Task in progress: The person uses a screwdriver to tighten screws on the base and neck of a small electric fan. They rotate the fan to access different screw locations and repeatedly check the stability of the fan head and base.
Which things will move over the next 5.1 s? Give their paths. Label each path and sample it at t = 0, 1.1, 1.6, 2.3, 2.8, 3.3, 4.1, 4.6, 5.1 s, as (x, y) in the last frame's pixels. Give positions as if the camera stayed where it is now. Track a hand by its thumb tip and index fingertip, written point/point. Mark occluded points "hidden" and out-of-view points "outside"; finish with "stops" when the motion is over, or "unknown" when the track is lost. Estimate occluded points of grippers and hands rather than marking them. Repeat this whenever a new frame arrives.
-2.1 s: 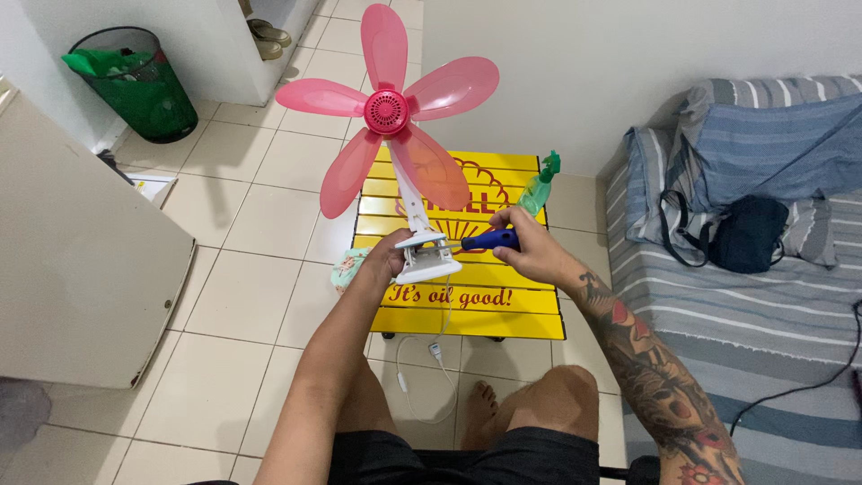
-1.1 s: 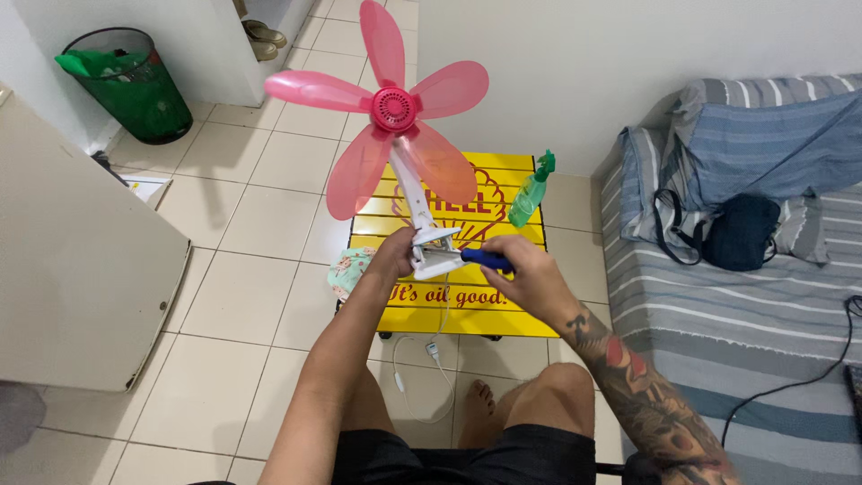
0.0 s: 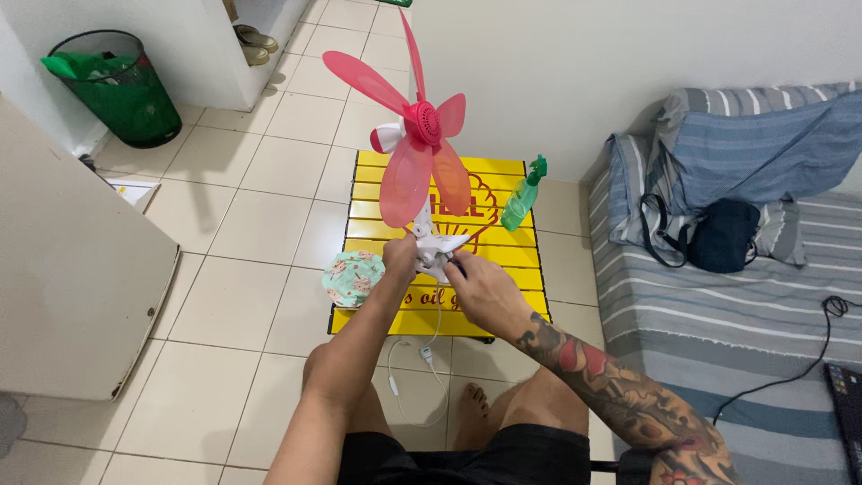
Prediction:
small clip fan with pink blades: (419, 143) (420, 145) (427, 151) (421, 154) (414, 162) (401, 167) (422, 180) (429, 199) (438, 204)
blue-handled screwdriver: (453, 261) (476, 268) (503, 226) (465, 235) (456, 233) (495, 229) (477, 259) hidden hidden
left hand: (414, 234)/(413, 244) (409, 233)/(414, 239) (423, 227)/(435, 238) (427, 234)/(440, 244) (424, 226)/(432, 221) (422, 228)/(420, 218) (433, 237)/(431, 228) (429, 223)/(430, 215) (432, 220)/(429, 208)
right hand: (460, 289)/(452, 268) (487, 266)/(497, 262) (486, 255)/(492, 246) (441, 253)/(438, 227) (438, 254)/(434, 233) (491, 241)/(500, 243) (467, 243)/(468, 220) (439, 218)/(432, 208) (440, 221)/(432, 214)

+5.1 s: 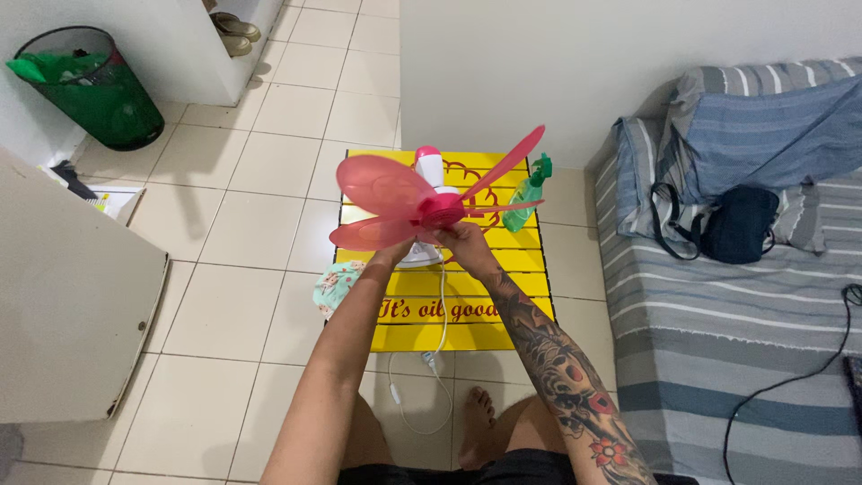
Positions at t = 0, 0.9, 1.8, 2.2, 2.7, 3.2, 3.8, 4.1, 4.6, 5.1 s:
small clip fan with pink blades: (432, 213) (422, 227) (418, 181) (432, 202) (428, 212) (432, 220) (457, 303) stops
left hand: (428, 228)/(423, 215) (423, 242)/(423, 231) (426, 247)/(422, 243) (436, 262)/(432, 265) (435, 266)/(427, 275) (431, 266)/(429, 270) (412, 241)/(403, 238) (438, 236)/(406, 186) (441, 231)/(406, 178) (435, 226)/(400, 174)
right hand: (435, 233)/(426, 226) (428, 247)/(422, 237) (440, 226)/(434, 213) (444, 231)/(445, 210) (443, 231)/(451, 218) (442, 243)/(444, 228) (475, 241)/(488, 224) (480, 244)/(517, 190) (485, 235)/(525, 183) (483, 229)/(524, 176)

